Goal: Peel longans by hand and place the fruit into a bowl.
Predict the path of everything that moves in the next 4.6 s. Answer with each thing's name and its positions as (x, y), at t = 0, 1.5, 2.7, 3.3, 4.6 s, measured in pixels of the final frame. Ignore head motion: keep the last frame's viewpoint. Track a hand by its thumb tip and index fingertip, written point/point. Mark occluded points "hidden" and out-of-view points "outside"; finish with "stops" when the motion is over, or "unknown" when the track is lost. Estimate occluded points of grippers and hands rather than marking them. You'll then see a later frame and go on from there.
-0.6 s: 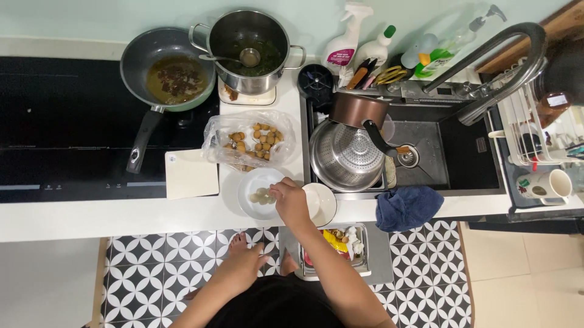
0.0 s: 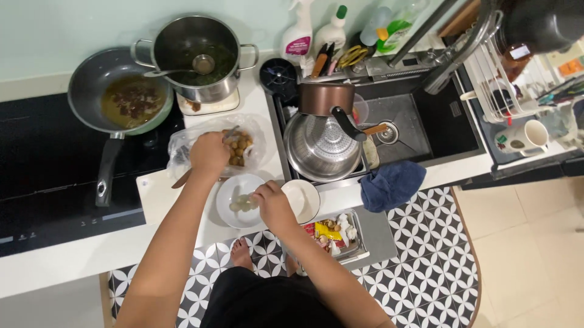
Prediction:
small wooden-handled knife: (203, 158) (301, 245) (353, 254) (355, 240) (356, 250)
brown unpeeled longan: hidden (334, 239) (374, 242) (370, 239) (362, 245)
left hand: (225, 146)/(223, 144) (327, 241)/(331, 239) (361, 259)/(371, 237) (362, 246)/(368, 231) (354, 254)/(365, 240)
right hand: (256, 198)/(254, 198) (343, 240)/(336, 223) (371, 252)/(378, 241) (365, 244)/(372, 240) (369, 244)/(356, 237)

